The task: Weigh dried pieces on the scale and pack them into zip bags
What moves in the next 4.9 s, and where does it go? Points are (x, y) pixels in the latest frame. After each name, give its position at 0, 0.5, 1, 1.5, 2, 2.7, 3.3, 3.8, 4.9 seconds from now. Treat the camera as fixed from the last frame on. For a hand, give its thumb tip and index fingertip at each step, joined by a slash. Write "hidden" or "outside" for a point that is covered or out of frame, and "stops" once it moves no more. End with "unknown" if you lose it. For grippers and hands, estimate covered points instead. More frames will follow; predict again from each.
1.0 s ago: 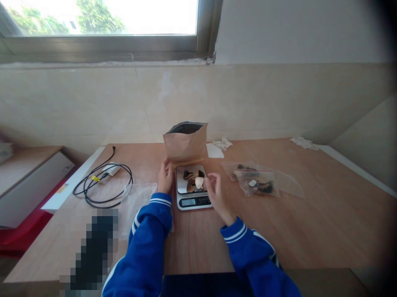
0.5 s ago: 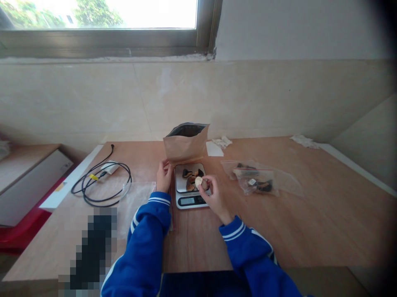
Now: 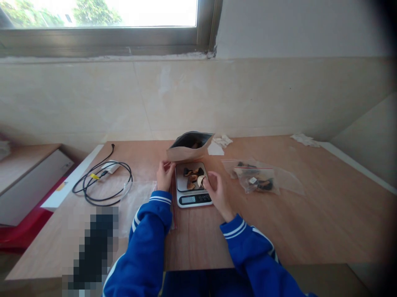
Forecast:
brown paper pouch: (189, 148) (194, 158) (195, 162) (195, 164) (194, 161) (183, 141) (177, 142) stops
left hand: (174, 165)/(171, 163) (175, 167)/(172, 169) (175, 168)/(173, 170) (173, 169)/(174, 169) (175, 167)/(174, 167) (173, 165)/(172, 163) (166, 164)/(166, 166) (166, 164)/(162, 160) (165, 169)/(168, 169)
right hand: (206, 181)/(209, 174) (201, 174)/(197, 172) (194, 174)/(188, 174) unknown

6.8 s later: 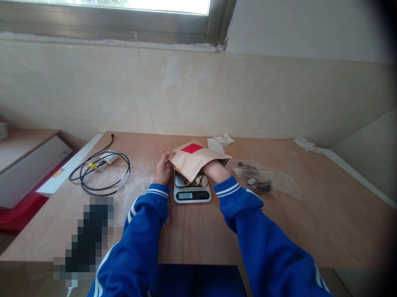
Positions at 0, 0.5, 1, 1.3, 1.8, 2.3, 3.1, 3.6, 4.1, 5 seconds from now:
brown paper pouch: (195, 158) (196, 160) (195, 160) (194, 159) (194, 160) (174, 138) stops
dark curled dried piece: hidden hidden hidden hidden hidden (198, 164) (197, 162) (201, 160) (204, 158) (209, 162)
tan dried piece: hidden hidden hidden hidden hidden (219, 163) (206, 155) (196, 156) (210, 153) (194, 162)
left hand: (173, 161)/(175, 154) (174, 161)/(176, 155) (174, 160)/(175, 155) (173, 161)/(174, 155) (172, 160)/(174, 155) (168, 157)/(163, 151) stops

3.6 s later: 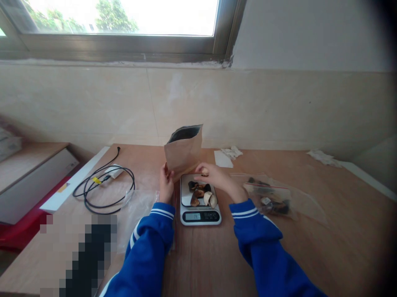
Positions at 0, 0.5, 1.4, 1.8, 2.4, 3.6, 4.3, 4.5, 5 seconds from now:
clear zip bag with red seal: (307, 205) (307, 205) (307, 205) (307, 205) (307, 205) (309, 206) (227, 252) (206, 248) (209, 235)
dark curled dried piece: (209, 174) (213, 172) (218, 177) stops
tan dried piece: (204, 171) (219, 167) (202, 177) (193, 183) stops
left hand: (174, 171)/(170, 163) (174, 171)/(170, 164) (174, 171)/(170, 164) (174, 171)/(171, 163) (175, 171)/(171, 165) (161, 241)/(168, 249) (222, 286)/(220, 267) (206, 284)/(210, 273) (209, 274)/(206, 278)
right hand: (197, 178)/(198, 173) (214, 172)/(212, 171) (185, 184)/(185, 183) (233, 182)/(228, 182) (224, 190)/(222, 184) (317, 214)/(316, 222) (285, 292)/(276, 284) outside (208, 279)/(207, 288)

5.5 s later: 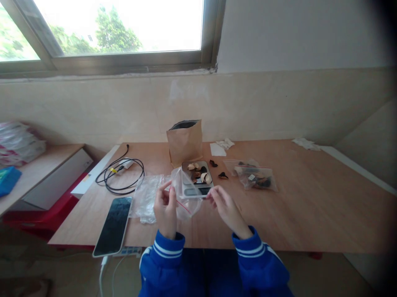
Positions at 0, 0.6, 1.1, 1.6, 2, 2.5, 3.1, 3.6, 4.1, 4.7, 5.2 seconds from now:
clear zip bag with red seal: (187, 196) (177, 181) (176, 181) (177, 181) (177, 183) (177, 182) (176, 180) (177, 180) (175, 182) (194, 181) (218, 194)
round pale dried piece: (206, 177) (202, 174) (177, 184) (179, 184) hidden hidden hidden hidden hidden hidden hidden
reddish brown dried piece: (195, 177) (195, 177) (194, 177) (191, 174) (178, 185) (179, 184) hidden hidden hidden hidden hidden
dark and tan dried piece: (203, 169) (203, 169) (203, 169) (202, 170) (200, 170) (191, 169) (177, 178) (178, 178) hidden hidden hidden
left hand: (174, 188)/(171, 185) (168, 177)/(169, 178) (165, 177)/(168, 178) (166, 178)/(167, 178) (164, 180)/(166, 179) (163, 180)/(165, 179) (161, 179)/(164, 179) (162, 179)/(164, 178) (158, 180)/(160, 182) (177, 187)/(179, 184) (202, 192)/(204, 189)
right hand: (212, 191)/(210, 195) (200, 179)/(202, 170) (194, 182)/(189, 176) (195, 171)/(193, 166) (201, 173)/(197, 166) (192, 171)/(193, 167) (193, 171)/(187, 166) (189, 162)/(188, 162) (179, 183)/(180, 179) (213, 180)/(210, 169) (233, 183)/(228, 169)

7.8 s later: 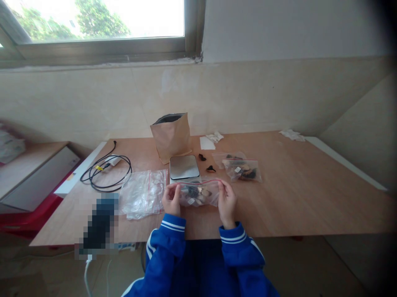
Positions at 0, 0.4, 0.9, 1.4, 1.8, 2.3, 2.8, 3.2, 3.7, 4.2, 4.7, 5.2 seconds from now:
left hand: (181, 186)/(179, 185) (179, 185)/(177, 185) (177, 186)/(175, 187) (180, 186)/(179, 186) (185, 187)/(183, 189) (185, 187)/(183, 187) (185, 187)/(184, 188) (183, 187)/(183, 187) (186, 187)/(184, 185) (187, 188)/(186, 186) (188, 188)/(186, 189) (191, 189)/(188, 186)
right hand: (221, 184)/(217, 181) (220, 184)/(217, 183) (218, 185)/(216, 183) (219, 186)/(218, 184) (215, 185)/(213, 182) (217, 184)/(212, 183) (218, 185)/(215, 184) (216, 185)/(215, 181) (213, 185)/(211, 185) (215, 185)/(213, 185) (214, 185)/(213, 185) (211, 186)/(211, 182)

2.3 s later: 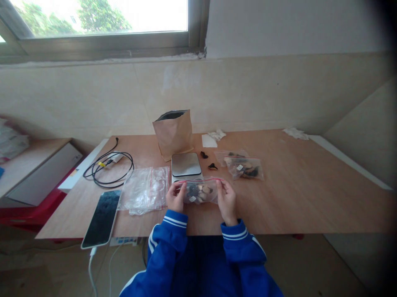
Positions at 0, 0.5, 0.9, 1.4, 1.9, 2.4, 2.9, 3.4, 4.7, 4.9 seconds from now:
left hand: (186, 184)/(184, 184) (187, 184)/(186, 185) (185, 184)/(185, 184) (187, 184)/(186, 182) (189, 185)/(188, 183) (190, 185)/(187, 185) (192, 186)/(190, 183) (191, 186)/(189, 184) (194, 188)/(191, 189) (194, 188)/(192, 188)
right hand: (219, 181)/(214, 180) (220, 182)/(217, 181) (217, 182)/(217, 178) (215, 182)/(212, 182) (216, 182)/(214, 182) (216, 182)/(215, 183) (213, 183)/(213, 179) (212, 184)/(211, 182) (209, 186)/(207, 184) (210, 186)/(207, 184)

